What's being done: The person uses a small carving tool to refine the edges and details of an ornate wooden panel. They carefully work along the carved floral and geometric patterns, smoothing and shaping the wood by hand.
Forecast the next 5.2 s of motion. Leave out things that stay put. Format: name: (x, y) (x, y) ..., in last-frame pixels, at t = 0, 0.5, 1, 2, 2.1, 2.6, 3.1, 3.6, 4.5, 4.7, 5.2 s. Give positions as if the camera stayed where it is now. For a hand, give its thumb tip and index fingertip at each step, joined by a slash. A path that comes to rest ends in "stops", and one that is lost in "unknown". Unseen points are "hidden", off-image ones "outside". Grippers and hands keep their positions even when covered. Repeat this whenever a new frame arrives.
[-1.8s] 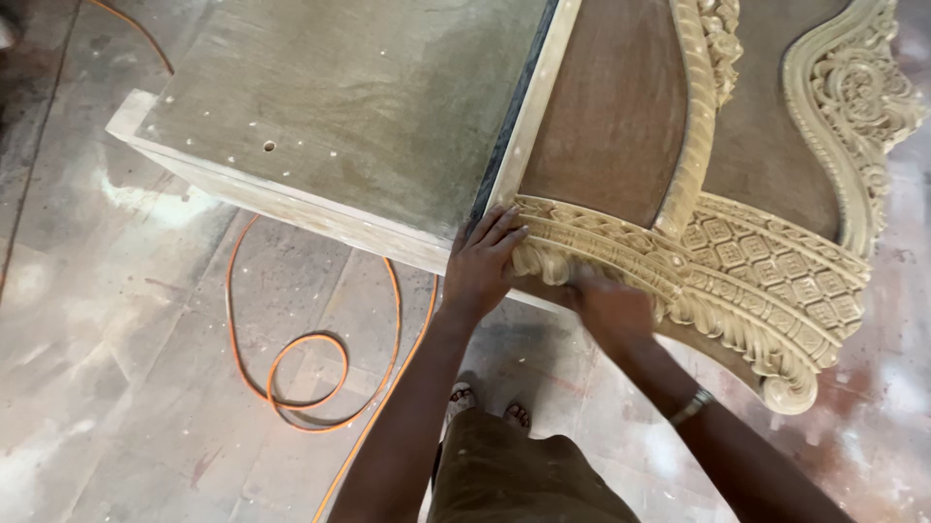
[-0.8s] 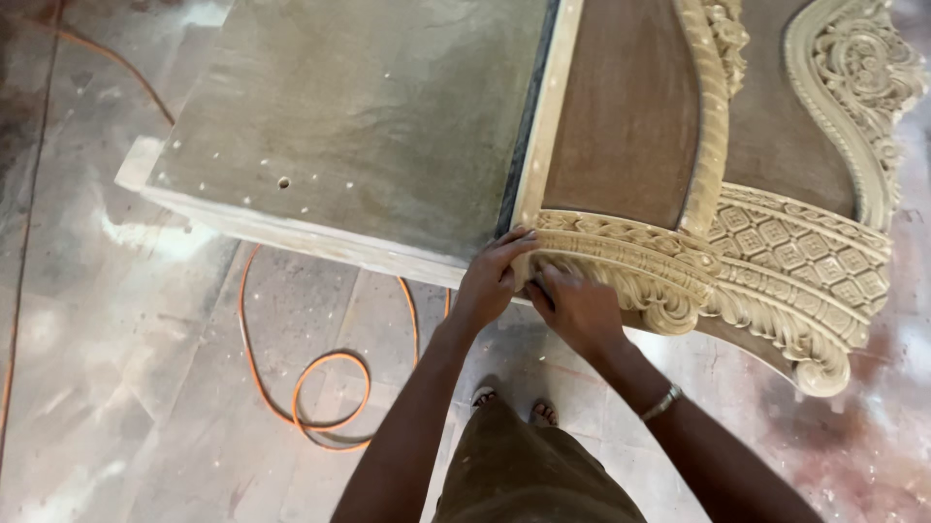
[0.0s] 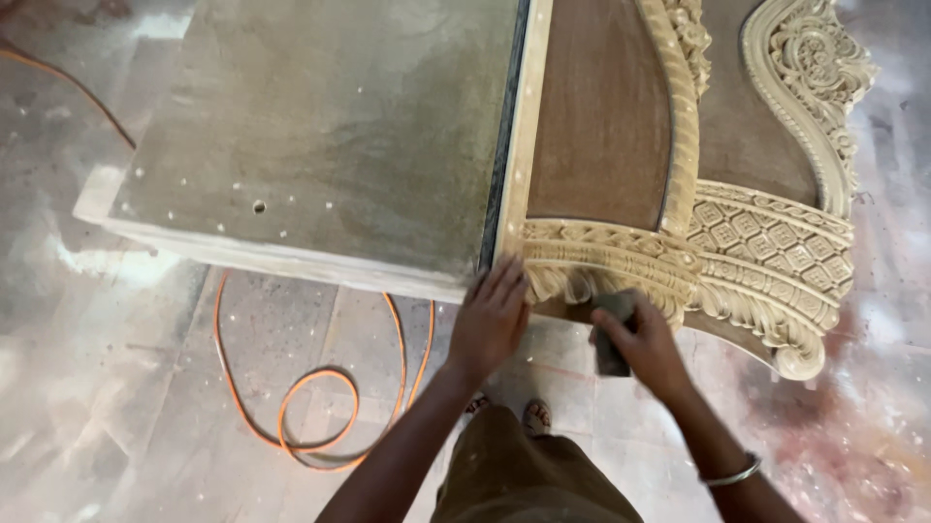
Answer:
folded dark gray sandpaper: (614, 328) (563, 287) (546, 276) (568, 281) (550, 269) (562, 288) (547, 273) (591, 272) (562, 275) (558, 270) (597, 289)
left hand: (527, 302)/(524, 273) (530, 297)/(522, 256) (510, 259)/(513, 222) (508, 259)/(515, 225) (509, 261)/(515, 227) (505, 259)/(512, 225) (510, 262)/(512, 227) (512, 265)/(513, 230) (517, 259)/(514, 227) (519, 258)/(514, 225) (538, 257)/(523, 223)
right hand: (600, 315)/(605, 314) (560, 298)/(575, 287) (544, 291)/(542, 274) (558, 302)/(549, 280) (547, 290)/(539, 272) (562, 309)/(543, 283) (550, 304)/(533, 278) (579, 303)/(565, 277) (564, 284)/(562, 273) (559, 279)/(559, 271) (592, 301)/(594, 270)

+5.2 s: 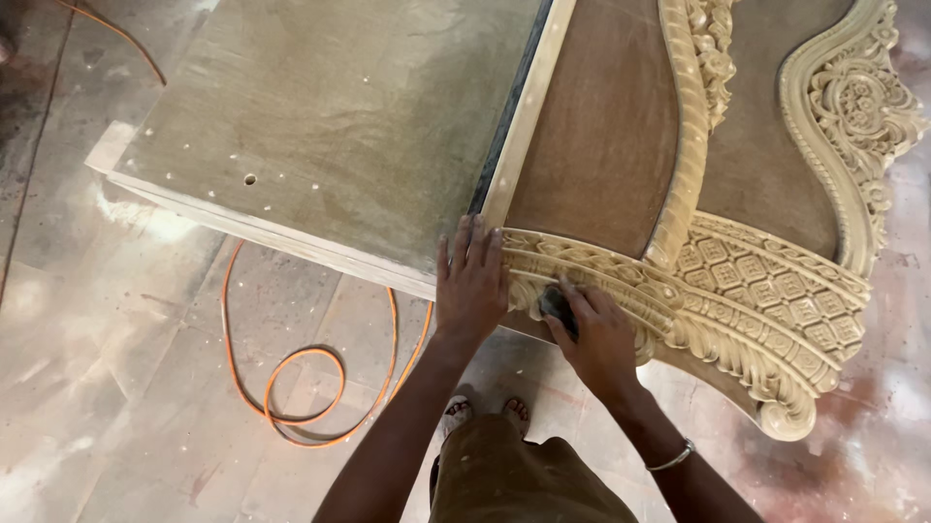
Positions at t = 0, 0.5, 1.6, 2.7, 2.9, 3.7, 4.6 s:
folded dark gray sandpaper: (557, 307) (548, 294) (588, 281) (565, 287) (555, 276) (588, 293) (610, 322)
left hand: (504, 264)/(494, 228) (511, 274)/(508, 232) (515, 270)/(515, 233) (539, 285)/(523, 238) (531, 283)/(521, 238) (534, 287)/(527, 241) (566, 295)/(565, 252)
right hand: (549, 318)/(558, 287) (542, 306)/(544, 299) (571, 295)/(573, 284) (561, 293)/(565, 285) (552, 292)/(557, 283) (591, 314)/(581, 295) (603, 334)/(600, 318)

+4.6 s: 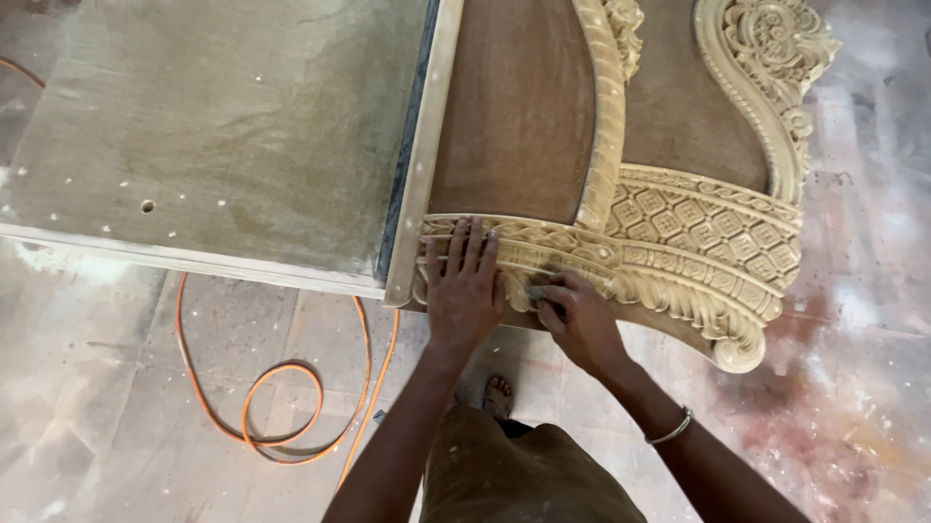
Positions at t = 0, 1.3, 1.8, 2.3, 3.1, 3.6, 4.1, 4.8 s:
folded dark gray sandpaper: (545, 295) (574, 318) (558, 312) (558, 314) (596, 318) (605, 315) (618, 308) (603, 334)
left hand: (499, 275)/(491, 232) (527, 277)/(519, 235) (528, 276)/(519, 235) (528, 277)/(520, 237) (541, 280)/(536, 237) (544, 281)/(537, 239) (546, 287)/(541, 242) (567, 286)/(565, 244)
right hand: (540, 309)/(536, 293) (581, 341)/(569, 320) (566, 323)/(560, 304) (564, 320)/(557, 303) (608, 336)/(592, 316) (597, 327)/(590, 317) (630, 318)/(621, 306) (600, 311)/(606, 323)

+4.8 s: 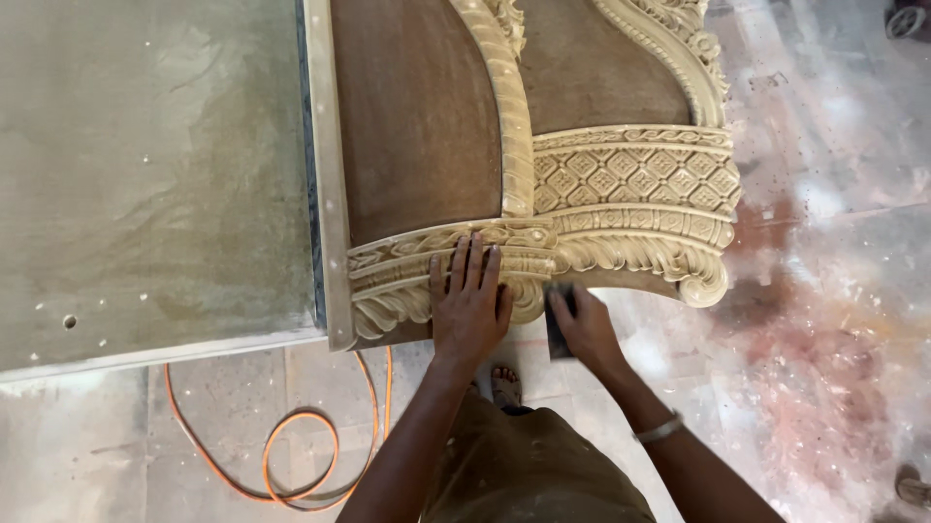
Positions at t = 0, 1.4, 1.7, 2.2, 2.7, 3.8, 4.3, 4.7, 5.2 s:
folded dark gray sandpaper: (560, 320) (515, 279) (581, 288) (535, 285) (532, 293) (513, 285) (517, 297) (517, 299) (526, 286)
left hand: (507, 287)/(493, 246) (500, 314)/(494, 257) (501, 313)/(491, 255) (499, 312)/(491, 256) (497, 323)/(505, 300) (501, 329)/(495, 269) stops
right hand: (551, 298)/(561, 307) (515, 288)/(516, 272) (569, 286)/(572, 278) (535, 293)/(538, 281) (530, 309)/(526, 274) (534, 299)/(512, 292) (521, 314)/(520, 302) (523, 310)/(521, 300) (552, 304)/(522, 287)

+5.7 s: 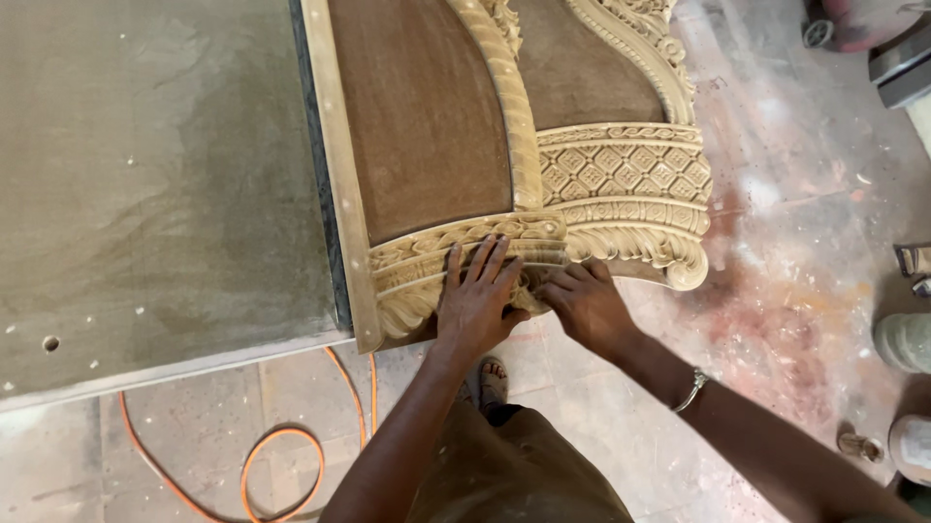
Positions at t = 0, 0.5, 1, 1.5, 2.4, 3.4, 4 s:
folded dark gray sandpaper: (540, 286) (540, 278) (540, 275) (524, 274) (537, 220) (553, 206) (531, 234)
left hand: (526, 318)/(519, 260) (526, 317)/(513, 251) (527, 317)/(507, 239) (530, 313)/(495, 233) (539, 248)/(485, 206) (546, 243)/(490, 201) (557, 267)/(494, 203)
right hand: (554, 301)/(544, 292) (537, 283)/(533, 269) (534, 281)/(527, 264) (527, 282)/(527, 271) (541, 225)/(536, 213) (561, 217)/(550, 205) (539, 243)/(542, 232)

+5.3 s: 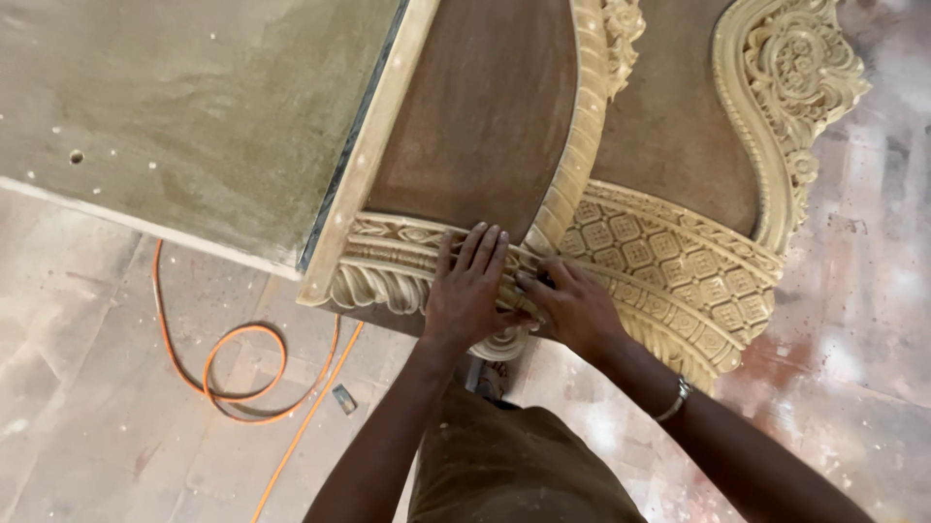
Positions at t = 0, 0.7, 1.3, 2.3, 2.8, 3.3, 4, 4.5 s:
folded dark gray sandpaper: (535, 280) (575, 286) (577, 292) (593, 294) (580, 280) (599, 286) (581, 280) (561, 286)
left hand: (530, 323)/(502, 233) (533, 322)/(499, 232) (535, 323)/(503, 232) (551, 326)/(526, 238) (548, 323)/(526, 237) (552, 320)/(526, 234) (549, 334)/(526, 240) (552, 332)/(527, 238)
right hand: (530, 326)/(528, 279) (564, 302)/(561, 281) (568, 307)/(567, 291) (579, 306)/(576, 285) (563, 302)/(569, 272) (568, 306)/(579, 274) (563, 298)/(555, 276) (551, 298)/(553, 277)

